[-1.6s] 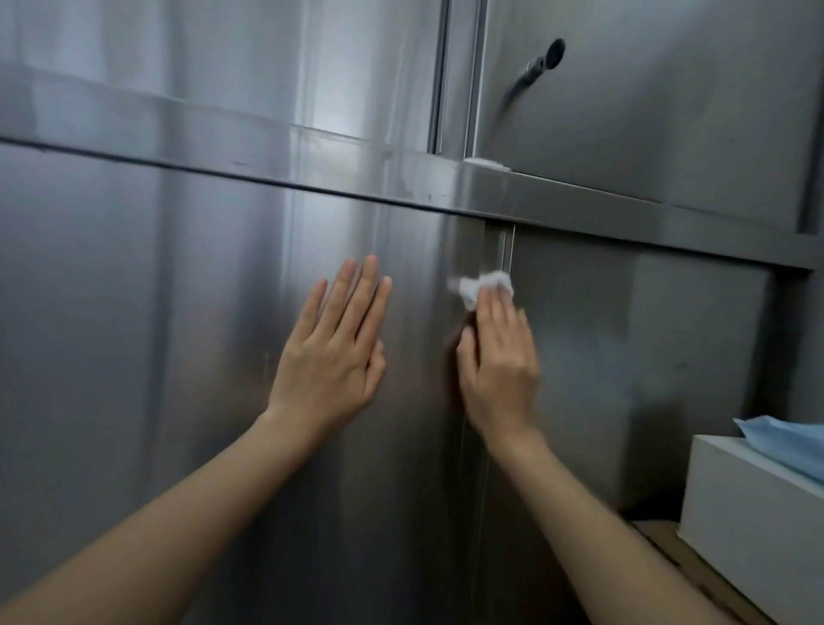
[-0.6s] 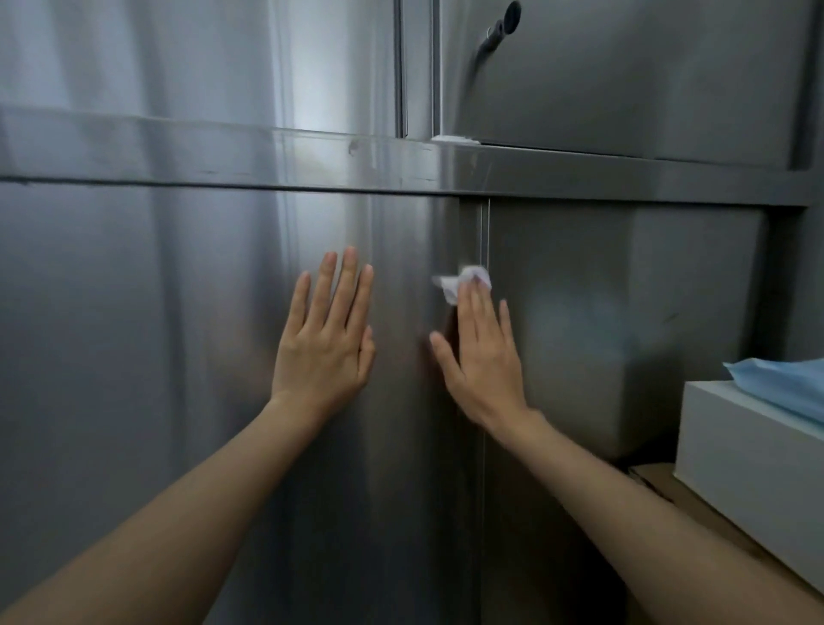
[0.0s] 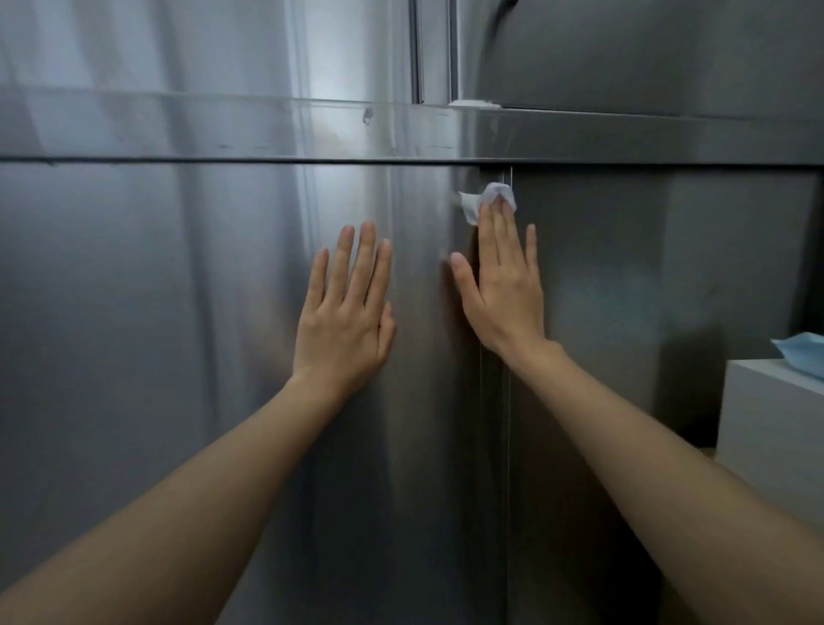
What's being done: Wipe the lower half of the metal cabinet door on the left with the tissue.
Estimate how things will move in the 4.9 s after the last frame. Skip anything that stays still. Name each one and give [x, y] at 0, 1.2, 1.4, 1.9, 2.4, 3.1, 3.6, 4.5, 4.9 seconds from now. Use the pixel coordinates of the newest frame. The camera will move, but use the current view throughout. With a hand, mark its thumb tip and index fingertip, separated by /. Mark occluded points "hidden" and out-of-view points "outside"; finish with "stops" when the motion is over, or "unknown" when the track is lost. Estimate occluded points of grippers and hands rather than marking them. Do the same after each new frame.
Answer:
white tissue: [489, 201] [486, 360] [490, 491] [490, 559] [489, 523] [488, 542] [490, 586] outside [490, 606]
left hand: [385, 300]/[380, 237] [394, 523]/[392, 479] [394, 524]/[392, 479] [395, 526]/[393, 481] [394, 524]/[392, 481] [398, 552]/[395, 504] [416, 604]/[418, 564] stops
right hand: [458, 251]/[493, 203] [462, 405]/[497, 360] [454, 537]/[492, 485] [455, 606]/[493, 552] [458, 565]/[492, 516] [451, 592]/[491, 537] outside/[490, 578] outside outside/[493, 603]

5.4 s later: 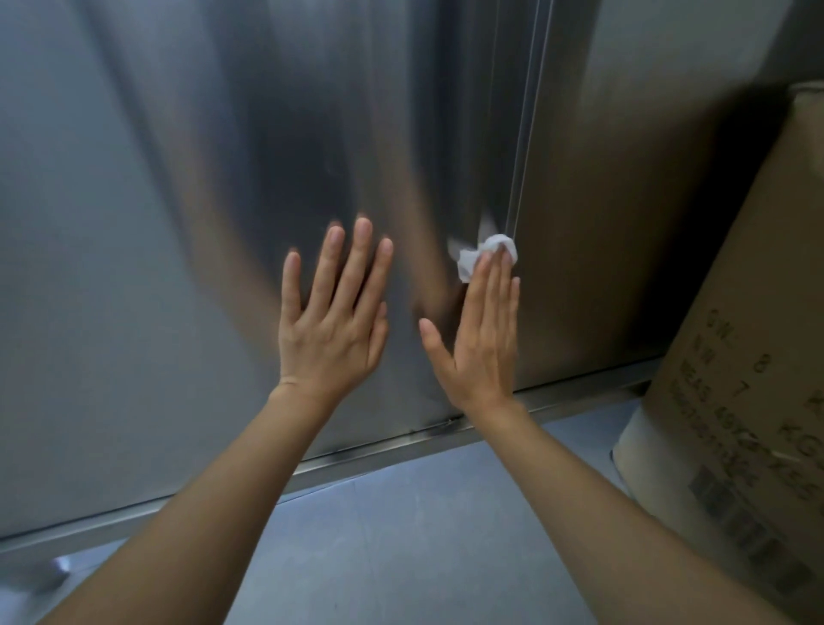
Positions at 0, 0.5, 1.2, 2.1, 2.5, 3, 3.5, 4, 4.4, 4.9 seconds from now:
white tissue: [487, 255] [477, 375] [480, 218] [99, 39] hidden hidden hidden hidden hidden hidden
left hand: [376, 294]/[376, 236] [377, 295]/[377, 235] [376, 295]/[378, 234] outside unknown
right hand: [431, 303]/[495, 256] [421, 407]/[478, 369] [494, 251]/[496, 198] [112, 71]/outside unknown

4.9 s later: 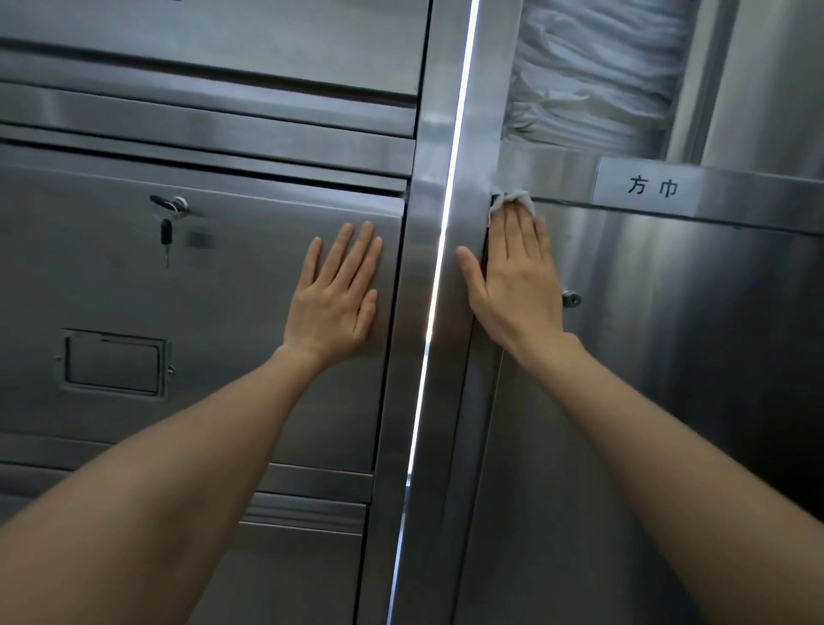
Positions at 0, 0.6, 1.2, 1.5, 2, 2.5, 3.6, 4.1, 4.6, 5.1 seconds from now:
white tissue: [511, 202] [492, 310] [485, 339] [484, 347] [481, 366] [464, 467] [469, 441] [454, 525] [453, 535] [452, 537]
left hand: [372, 291]/[374, 239] [369, 291]/[372, 238] [370, 291]/[371, 239] [369, 292]/[371, 239] [358, 453]/[352, 400] [365, 471]/[356, 428] [365, 472]/[354, 429] [366, 474]/[355, 429] [360, 593]/[346, 555] [360, 589]/[345, 545]
right hand: [467, 246]/[507, 202] [438, 361]/[483, 310] [445, 391]/[477, 347] [445, 395]/[478, 351] [442, 423]/[478, 369] [429, 524]/[457, 470] [427, 486]/[467, 438] [415, 574]/[450, 527] [412, 581]/[452, 535] [416, 582]/[451, 537]

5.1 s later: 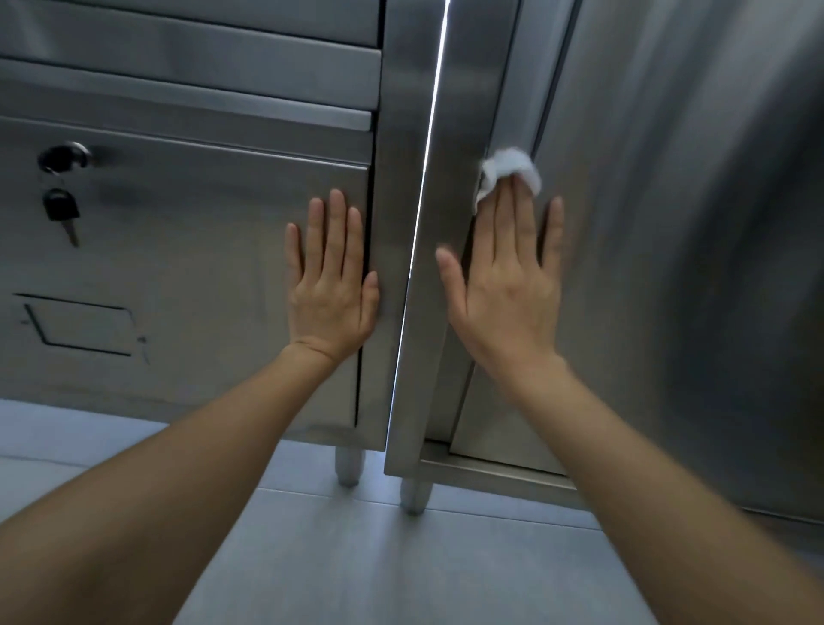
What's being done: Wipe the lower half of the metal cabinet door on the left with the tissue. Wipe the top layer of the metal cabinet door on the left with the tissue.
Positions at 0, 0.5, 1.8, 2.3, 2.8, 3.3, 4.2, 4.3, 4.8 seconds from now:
white tissue: [507, 170] [517, 154] [451, 382] [464, 330] [460, 352] hidden hidden hidden hidden
left hand: [370, 262]/[347, 202] [371, 258]/[348, 199] [366, 263]/[342, 202] [367, 262]/[344, 201] [331, 267]/[335, 202] unknown
right hand: [448, 233]/[504, 180] [453, 223]/[514, 158] [430, 428]/[448, 381] [463, 338]/[466, 319] [464, 350]/[470, 328] unknown

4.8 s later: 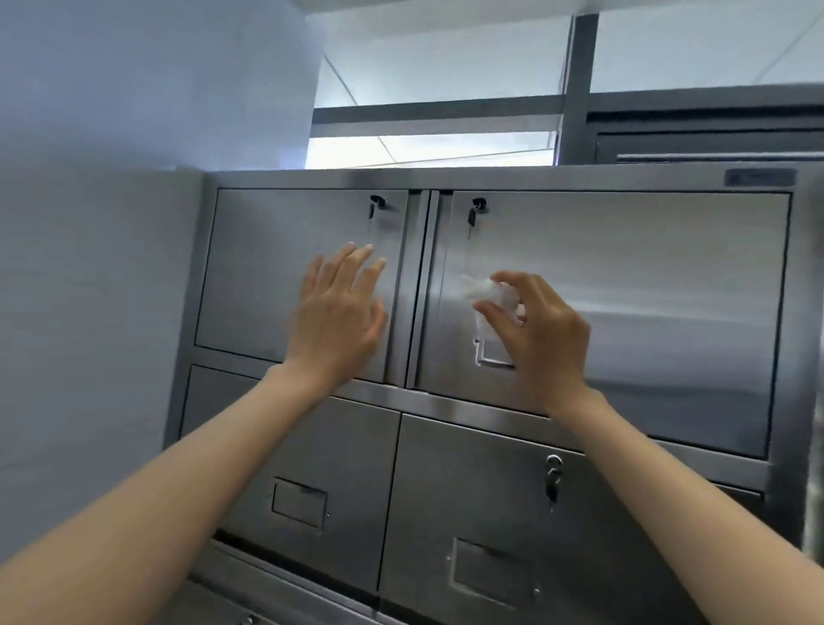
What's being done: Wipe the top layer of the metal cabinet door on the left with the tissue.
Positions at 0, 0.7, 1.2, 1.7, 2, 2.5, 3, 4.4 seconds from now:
white tissue: [491, 296] [425, 212] [438, 232] [432, 251] [437, 228] [438, 230] [437, 246] [427, 371]
left hand: [376, 298]/[375, 268] [383, 272]/[384, 248] [386, 273]/[384, 242] stops
right hand: [477, 299]/[497, 280] [429, 213]/[434, 207] [414, 258]/[439, 228] [407, 281]/[433, 246] [410, 257]/[437, 225] [412, 263]/[436, 228] [407, 279]/[435, 244] [395, 404]/[421, 373]

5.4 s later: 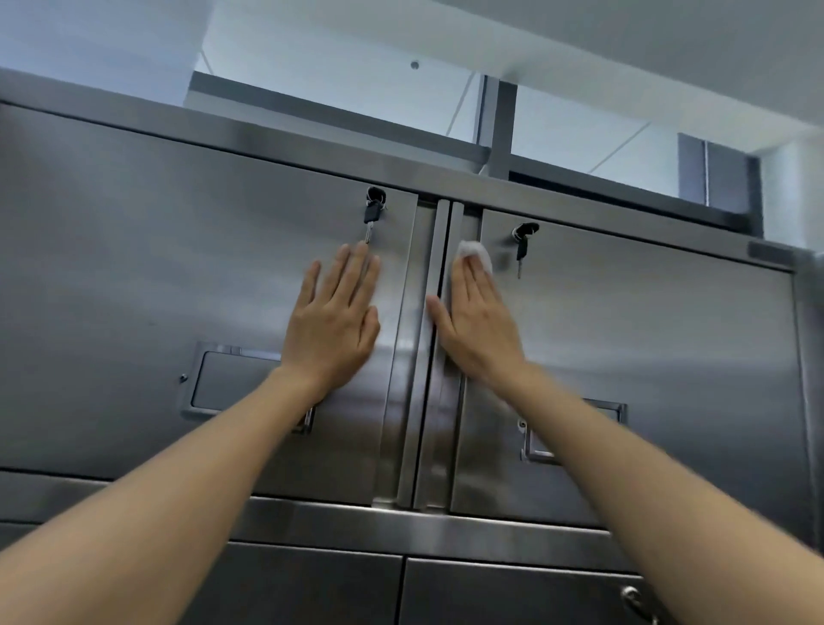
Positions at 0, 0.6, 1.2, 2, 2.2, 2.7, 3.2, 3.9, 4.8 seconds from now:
white tissue: [472, 254] [466, 228] [467, 256] [471, 240] [477, 226] [424, 215] [425, 219] [429, 203] [424, 238]
right hand: [431, 289]/[463, 244] [466, 254]/[462, 211] [470, 271]/[470, 251] [476, 247]/[475, 237] [475, 233]/[482, 220] [437, 260]/[420, 239] [387, 265]/[416, 226] [393, 240]/[422, 200] [396, 293]/[416, 245]

